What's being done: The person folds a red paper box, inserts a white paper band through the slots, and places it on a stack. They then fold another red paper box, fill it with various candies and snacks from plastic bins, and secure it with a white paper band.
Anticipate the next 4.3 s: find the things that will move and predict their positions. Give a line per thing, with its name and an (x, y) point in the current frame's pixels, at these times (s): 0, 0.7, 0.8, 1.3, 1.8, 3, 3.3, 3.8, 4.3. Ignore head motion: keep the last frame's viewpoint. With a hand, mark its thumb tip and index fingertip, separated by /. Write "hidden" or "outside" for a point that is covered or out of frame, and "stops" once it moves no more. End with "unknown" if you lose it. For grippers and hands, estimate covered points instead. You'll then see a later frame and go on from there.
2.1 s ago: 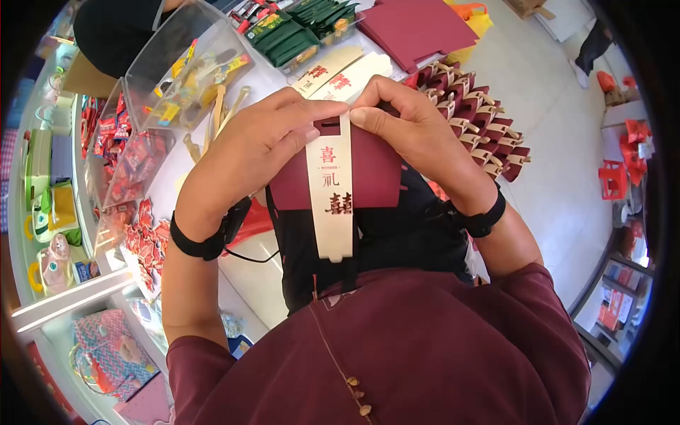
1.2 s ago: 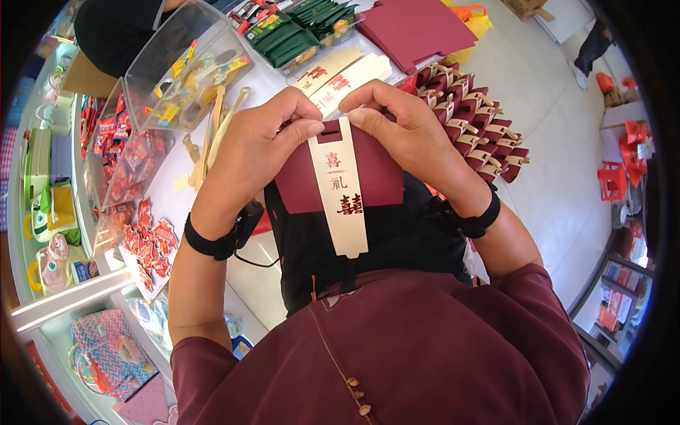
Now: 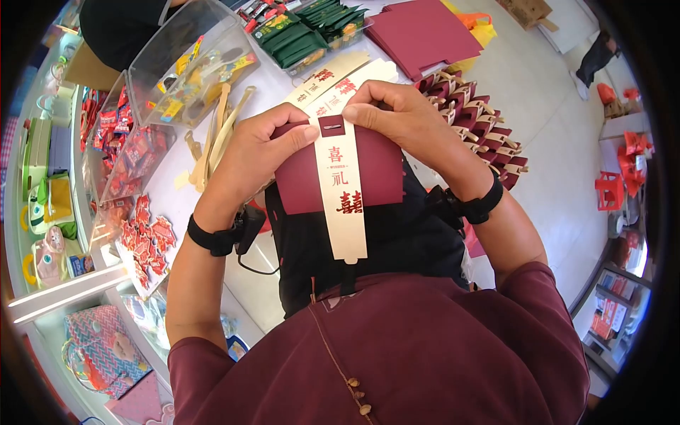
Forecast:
dark red paper gift box: (338, 167) (347, 151) (352, 141) (338, 143) (325, 155) (316, 215) (315, 242) (323, 260) (325, 265)
white paper band with red characters: (340, 185) (330, 179) (332, 167) (325, 160) (321, 156) (306, 211) (308, 248) (318, 262) (322, 266)
left hand: (314, 131)/(309, 132) (265, 125)/(247, 109) (272, 175)/(253, 156) (282, 181)/(285, 184) (280, 171)/(258, 154) (285, 253)/(295, 193) (298, 256)/(298, 210) (315, 264)/(311, 231) (314, 262)/(313, 242)
right hand: (349, 111)/(351, 120) (386, 121)/(392, 129) (397, 113)/(402, 121) (391, 108)/(390, 117) (371, 124)/(370, 130) (324, 202)/(304, 217) (334, 255)/(326, 272) (334, 224)/(327, 224) (334, 237)/(341, 237)

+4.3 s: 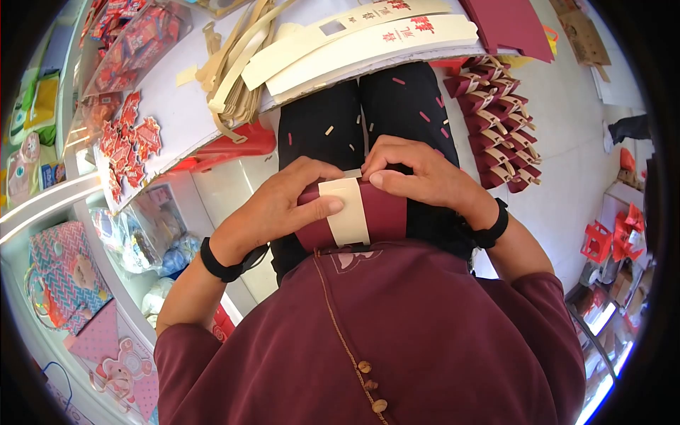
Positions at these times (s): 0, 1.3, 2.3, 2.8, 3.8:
left hand: (340, 206)/(339, 180) (337, 180)/(335, 176) (333, 181)/(341, 172) (330, 185)/(335, 169) (328, 184)/(331, 176)
right hand: (374, 182)/(377, 184) (363, 167)/(371, 175) (369, 186)/(362, 186) (359, 168)/(353, 170) (352, 176)/(356, 178)

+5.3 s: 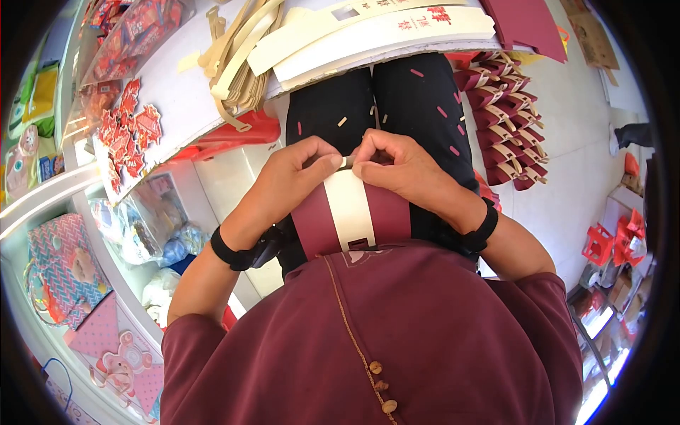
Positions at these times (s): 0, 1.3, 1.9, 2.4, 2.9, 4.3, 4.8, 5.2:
dark red paper gift box: (350, 211) (353, 209) (351, 208) (352, 209) (355, 212) (362, 196) (393, 120) (376, 24)
white paper band with red characters: (348, 208) (351, 207) (350, 206) (351, 207) (353, 209) (361, 192) (401, 113) (382, 30)
left hand: (338, 160)/(335, 165) (340, 166)/(335, 166) (340, 167)/(341, 163) (339, 171)/(339, 167) (334, 179)/(340, 173) (307, 168)/(309, 144) (301, 232)/(319, 35) (345, 57)/(313, 6)
right hand: (358, 170)/(363, 171) (358, 168)/(362, 167) (358, 168)/(363, 170) (359, 167)/(363, 167) (359, 172)/(356, 172) (377, 151)/(365, 154) (425, 62)/(390, 84) outside/(409, 6)

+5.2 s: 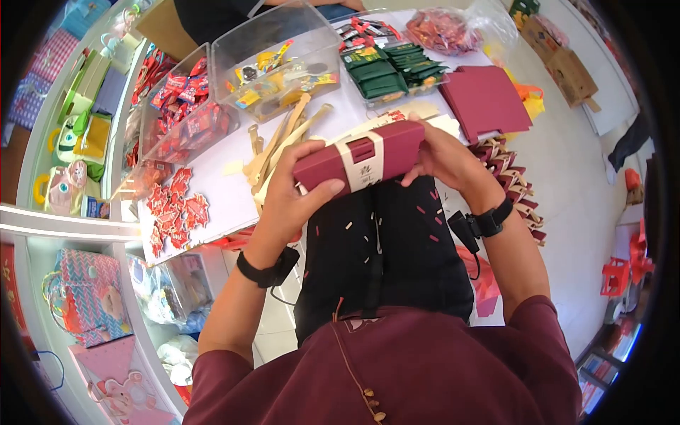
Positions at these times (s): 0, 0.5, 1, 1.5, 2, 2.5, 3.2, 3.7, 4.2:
dark red paper gift box: (360, 159) (362, 145) stops
white paper band with red characters: (363, 164) (366, 146) stops
gold ribbon handle: hidden hidden (294, 117) (284, 207) (264, 163) (286, 209) (353, 205) (363, 185) (368, 194)
second gold ribbon handle: hidden hidden (293, 127) (304, 107) (255, 132) (249, 128) (279, 140) stops
left hand: (341, 185)/(323, 149) (313, 144)/(306, 125) (281, 137)/(275, 135) (278, 167)/(283, 171) (229, 109)/(248, 112) (227, 124)/(229, 122) (331, 218)/(332, 221) (358, 194)/(358, 193) (356, 181)/(352, 178)
right hand: (411, 114)/(386, 135) (423, 123)/(408, 128) (437, 127)/(420, 127) (324, 160)/(311, 104) (269, 204)/(273, 168) (287, 203)/(287, 215) (373, 198)/(355, 199) (383, 197)/(375, 186) (379, 208)/(375, 208)

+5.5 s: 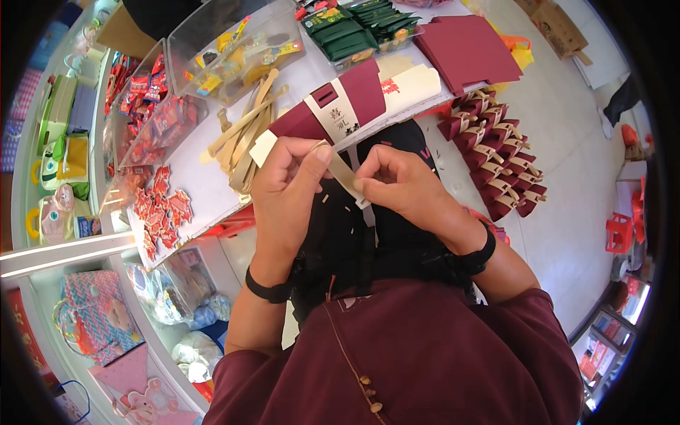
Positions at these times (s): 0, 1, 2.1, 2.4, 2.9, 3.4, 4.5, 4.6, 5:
dark red paper gift box: (330, 109) (328, 106) (347, 109) (345, 109) (340, 109) (340, 104) stops
white paper band with red characters: (336, 115) (335, 115) (337, 87) (332, 103) (332, 110) (339, 108) (337, 112) (337, 112) hidden
gold ribbon handle: (341, 172) (367, 132) (349, 129) (349, 128) (339, 105) (324, 87) (342, 94) stops
left hand: (325, 150)/(323, 151) (316, 102)/(304, 91) (327, 100)/(323, 102) (315, 95)/(316, 95) (321, 94)/(321, 102) (281, 69)/(295, 71) (334, 86)/(331, 81) (335, 86)/(331, 82) (340, 87)/(334, 84)
right hand: (357, 186)/(361, 184) (348, 101)/(345, 106) (339, 96)/(339, 108) (338, 99)/(339, 110) (335, 99)/(343, 112) (356, 92)/(356, 102) (352, 84)/(346, 95) stops

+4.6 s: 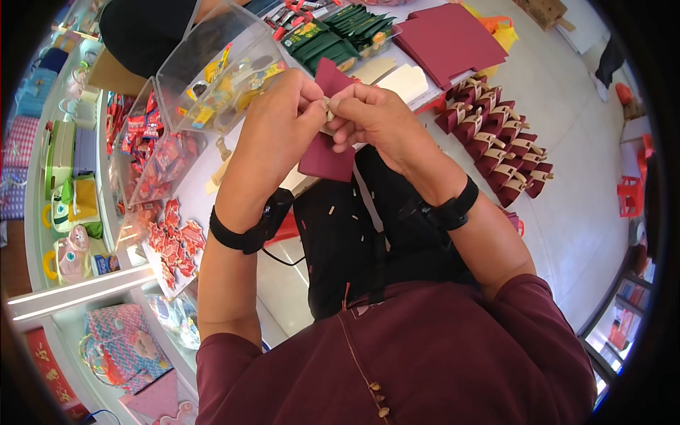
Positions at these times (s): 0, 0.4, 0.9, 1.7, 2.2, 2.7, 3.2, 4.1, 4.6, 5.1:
dark red paper gift box: (328, 121) (331, 121) (332, 120) (334, 121) (329, 122) (332, 119) (336, 120) (342, 116) (355, 120) (352, 107)
white paper band with red characters: (326, 129) hidden hidden (323, 96) (323, 118) (348, 122) (350, 118) (359, 114) (364, 120) (355, 106)
gold ribbon handle: (327, 110) (329, 109) (323, 100) (326, 101) (323, 103) (325, 93) (326, 86) (326, 84) (320, 68) (334, 70)
left hand: (318, 105)/(313, 102) (322, 106)/(317, 103) (324, 98)/(316, 88) (320, 107)/(307, 110) (308, 102)/(304, 94) (319, 100)/(309, 87) (320, 92)/(310, 92) (321, 93)/(322, 93) (343, 87)/(341, 86) (323, 95)/(319, 92)
right hand: (333, 101)/(331, 112) (337, 99)/(331, 109) (328, 104)/(324, 114) (330, 108)/(330, 114) (333, 105)/(333, 110) (336, 87)/(340, 97) (331, 76)/(337, 87) (325, 67)/(333, 82) (320, 54)/(333, 71) (355, 60)/(357, 75)

